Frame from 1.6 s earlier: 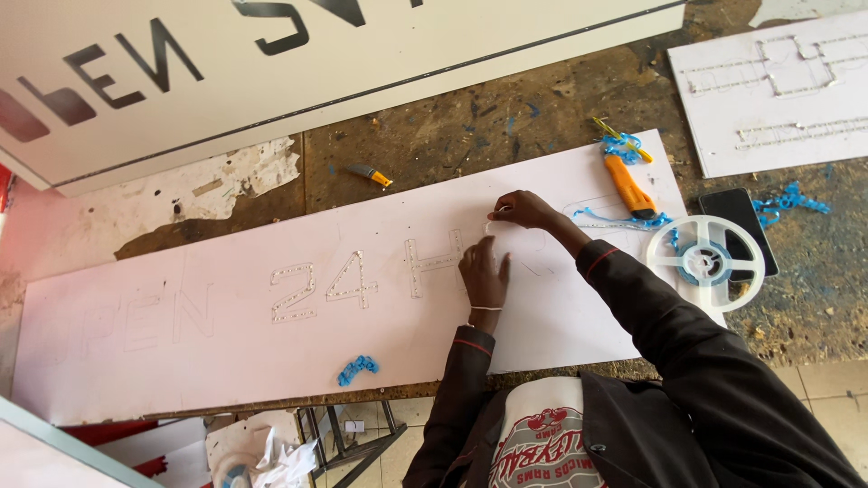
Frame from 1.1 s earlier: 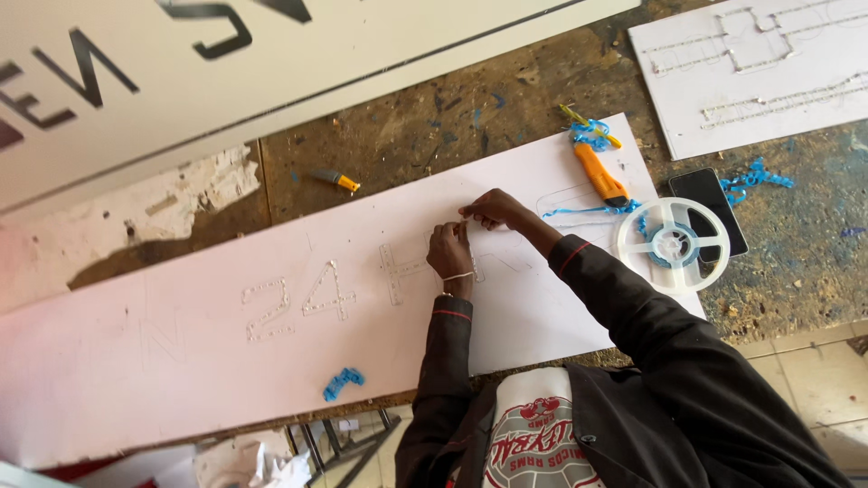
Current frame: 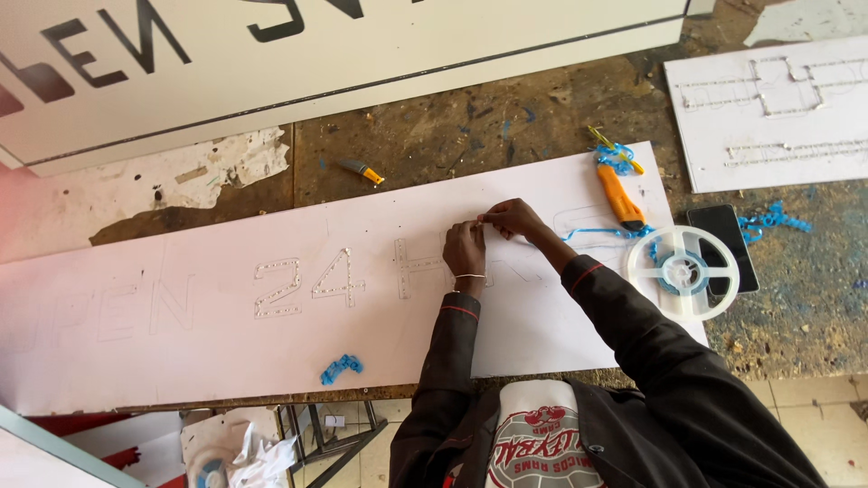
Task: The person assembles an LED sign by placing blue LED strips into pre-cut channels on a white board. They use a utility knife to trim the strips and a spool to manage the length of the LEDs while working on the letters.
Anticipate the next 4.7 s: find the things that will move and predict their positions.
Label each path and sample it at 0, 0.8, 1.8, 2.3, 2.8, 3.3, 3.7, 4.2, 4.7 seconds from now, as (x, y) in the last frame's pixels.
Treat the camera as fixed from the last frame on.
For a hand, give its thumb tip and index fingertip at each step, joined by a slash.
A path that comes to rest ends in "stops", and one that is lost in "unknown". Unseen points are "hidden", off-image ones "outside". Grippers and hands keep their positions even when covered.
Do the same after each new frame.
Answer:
white LED strip with blue backing: (481, 221) (481, 222) (498, 223) (498, 221) (498, 222) (527, 219) (527, 225) (523, 229) (543, 241)
curly blue peeled backing ribbon: (608, 230) (608, 230) (608, 230) (608, 230) (608, 230) (608, 230) (608, 230) (608, 230) (615, 257)
left hand: (482, 227)/(476, 224) (480, 224)/(483, 221) (482, 239)/(481, 222) (482, 239)/(479, 220) (501, 245)/(480, 219) (520, 228)/(518, 217) (523, 220)/(529, 220) (522, 218)/(522, 215) (521, 217)/(521, 204)
right hand: (481, 218)/(484, 219) (485, 221)/(491, 223) (515, 217)/(524, 226) (515, 218)/(522, 227) (512, 221)/(523, 233) (536, 222)/(537, 217) (534, 233)/(530, 226) (528, 238)/(530, 232) (565, 263)/(578, 271)

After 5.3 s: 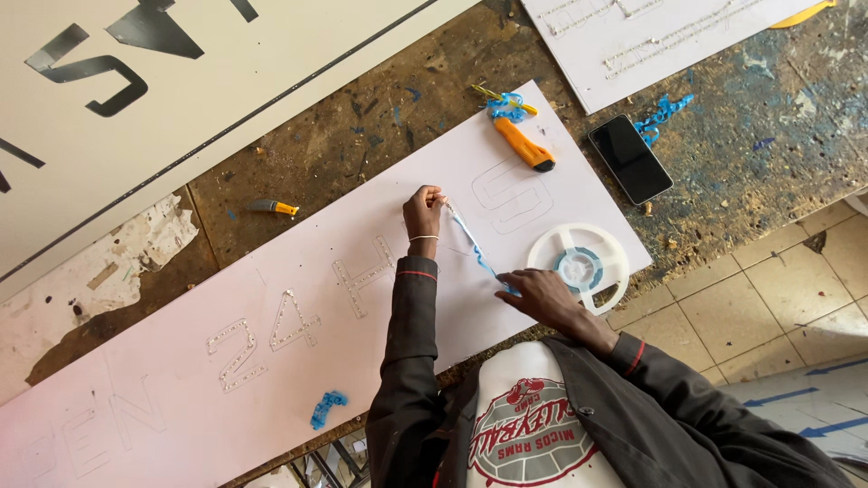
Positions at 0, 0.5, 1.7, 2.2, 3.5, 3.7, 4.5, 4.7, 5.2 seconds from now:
white plastic LED spool: (578, 268) (558, 283) stops
white LED strip with blue backing: (465, 230) (459, 215) (450, 216) (457, 235) (462, 249) (462, 255) (464, 259) (465, 269) (456, 249)
curly blue peeled backing ribbon: (505, 285) (498, 289) (498, 289) (498, 289) (466, 284) (466, 299) (475, 331) (476, 318) (476, 318)
left hand: (446, 196)/(442, 190) (434, 195)/(442, 187) (451, 198)/(440, 191) (452, 229)/(453, 216) (468, 258)/(469, 267) (471, 272)/(469, 273) (422, 359)/(398, 338) (455, 270)/(446, 271) (455, 252)/(453, 257)
right hand: (499, 295)/(500, 282) (471, 215)/(472, 206) (454, 225)/(467, 240) (454, 236)/(469, 254) (473, 293)/(476, 289) (473, 323)/(472, 317) (456, 225)/(441, 213) (457, 226)/(441, 214) (469, 241)/(447, 227)

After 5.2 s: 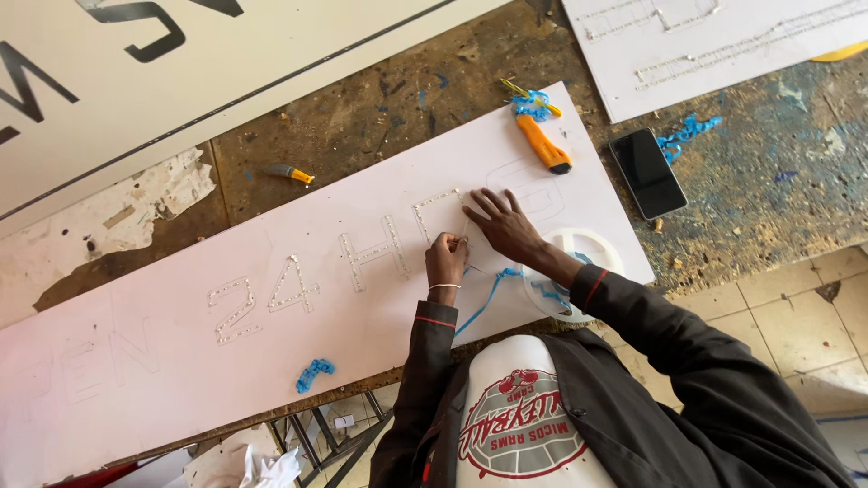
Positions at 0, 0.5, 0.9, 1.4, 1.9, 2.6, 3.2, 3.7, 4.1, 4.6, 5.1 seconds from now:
white LED strip with blue backing: (467, 233) (466, 229) (459, 224) (458, 222) (459, 220) (452, 221) (447, 220) (444, 223) (445, 225) (436, 234) (439, 240)
left hand: (465, 237)/(462, 242) (464, 240)/(463, 239) (451, 229)/(450, 230) (452, 221)/(448, 223) (450, 221)/(446, 222) (445, 221)/(439, 221) (435, 229)/(433, 231) stops
right hand: (481, 227)/(462, 210) (470, 219)/(467, 214) (466, 218)/(466, 214) (467, 215)/(469, 211) (471, 219)/(469, 216) (452, 248)/(463, 214) (466, 206)/(467, 204) (463, 214)/(466, 211) (462, 214)/(466, 212) (445, 240)/(443, 222) (454, 258)/(455, 249)

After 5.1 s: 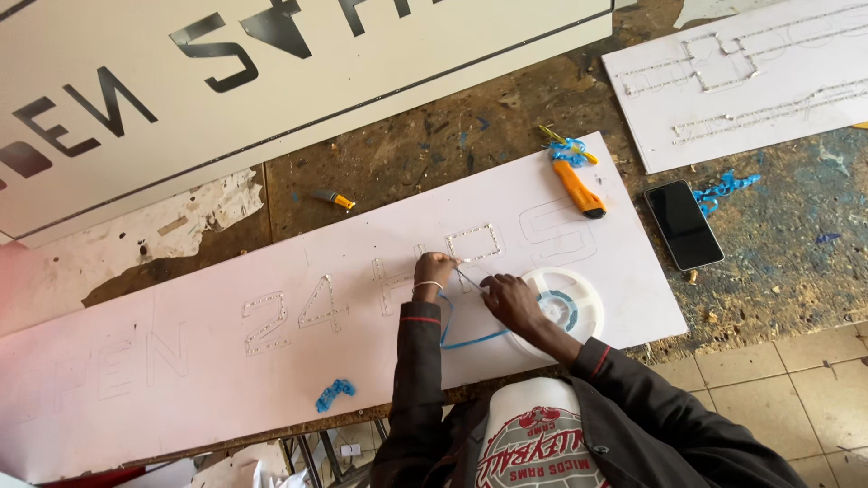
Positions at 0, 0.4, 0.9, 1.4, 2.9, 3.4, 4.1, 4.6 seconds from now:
white plastic LED spool: (555, 312) (564, 312) (530, 315) (541, 314) (524, 323) (530, 344) (601, 367) (589, 315)
white LED strip with blue backing: (465, 274) (478, 268) (482, 269) (483, 266) (470, 263) (471, 277) (475, 279) (516, 287)
left hand: (459, 261)/(457, 263) (461, 254)/(459, 258) (460, 252)/(456, 257) (460, 249)/(456, 254) (455, 252)/(461, 239) (452, 243)/(456, 227) (420, 245)/(419, 234) (509, 313)/(499, 249)
right hand: (480, 292)/(481, 284) (505, 306)/(515, 268) (557, 301)/(565, 287) (557, 277)/(554, 267) (539, 297)/(533, 290) (510, 313)/(492, 317) (608, 348)/(578, 329) (604, 300)/(594, 287)

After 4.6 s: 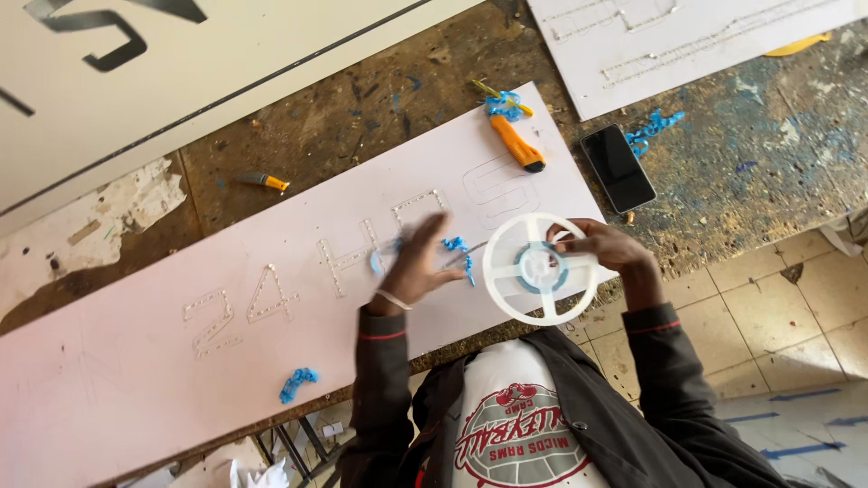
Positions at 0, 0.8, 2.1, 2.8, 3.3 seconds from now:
white plastic LED spool: (540, 268) (515, 294) (460, 211) (476, 270) (525, 264)
white LED strip with blue backing: (469, 249) (335, 265) (395, 277) (354, 317) (380, 300)
left hand: (466, 276)/(448, 213) (285, 256)/(289, 236) (439, 267)/(458, 266) (322, 271)/(338, 269) (361, 309)/(363, 297)
right hand: (556, 251)/(546, 239) (531, 276)/(507, 255) (516, 223)/(497, 191) (524, 253)/(510, 231) (525, 221)/(517, 218)

